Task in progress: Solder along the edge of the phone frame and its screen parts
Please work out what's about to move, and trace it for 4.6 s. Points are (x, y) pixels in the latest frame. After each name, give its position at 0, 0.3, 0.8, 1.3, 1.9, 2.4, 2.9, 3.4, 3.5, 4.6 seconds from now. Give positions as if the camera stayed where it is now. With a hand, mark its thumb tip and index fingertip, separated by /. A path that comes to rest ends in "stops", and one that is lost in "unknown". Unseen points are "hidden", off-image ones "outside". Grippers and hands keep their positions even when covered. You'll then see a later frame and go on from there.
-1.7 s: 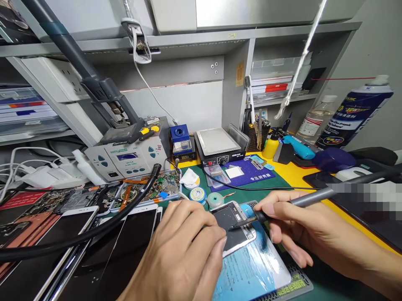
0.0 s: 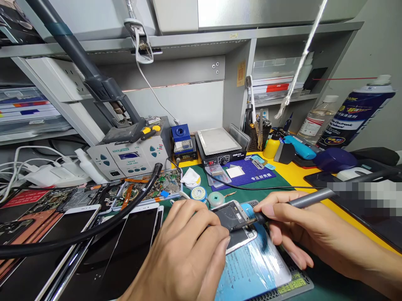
gray soldering iron: (307, 201) (306, 201) (306, 200) (306, 201) (312, 200) (314, 214) (338, 244) (330, 242) (330, 242) (331, 246)
phone screen frame assembly: (229, 227) (229, 227) (229, 226) (229, 227) (220, 235) (218, 236) (213, 228) stops
left hand: (218, 234)/(230, 240) (217, 236)/(231, 240) (217, 233)/(231, 238) (217, 233)/(231, 237) (208, 239)/(213, 235) (213, 246)/(215, 235) (204, 238)/(213, 219) stops
right hand: (258, 203)/(261, 222) (258, 203)/(261, 221) (258, 201)/(261, 223) (258, 202)/(259, 223) (269, 208)/(267, 219) (273, 217)/(274, 225) (292, 232)/(286, 242) (287, 230)/(278, 239) (288, 231)/(278, 239) (285, 233)/(274, 239)

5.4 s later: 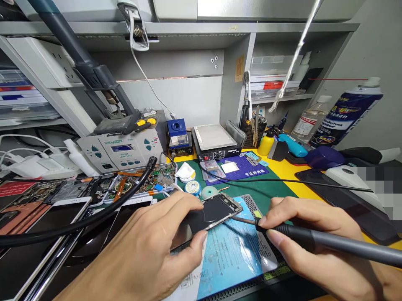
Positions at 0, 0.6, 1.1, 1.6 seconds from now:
gray soldering iron: (317, 238) (319, 240) (321, 240) (304, 223)
phone screen frame assembly: (204, 219) (204, 218) (204, 218) (212, 224)
left hand: (194, 227)/(206, 214) (196, 227)/(210, 220) (196, 226)/(210, 219) (200, 236)/(217, 232)
right hand: (276, 226)/(264, 233) (275, 226)/(263, 233) (279, 226)/(271, 232) (252, 207)/(245, 198)

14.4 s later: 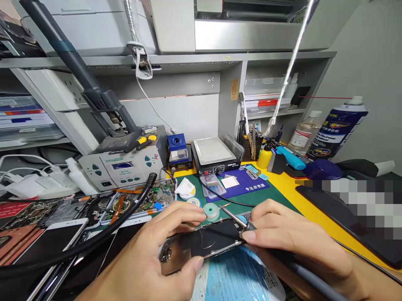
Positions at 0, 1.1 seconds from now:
gray soldering iron: (286, 260) (282, 270)
phone screen frame assembly: (202, 244) (222, 240)
left hand: (188, 254)/(208, 223) (238, 257)/(229, 240)
right hand: (257, 246)/(244, 239) (255, 265)/(242, 258)

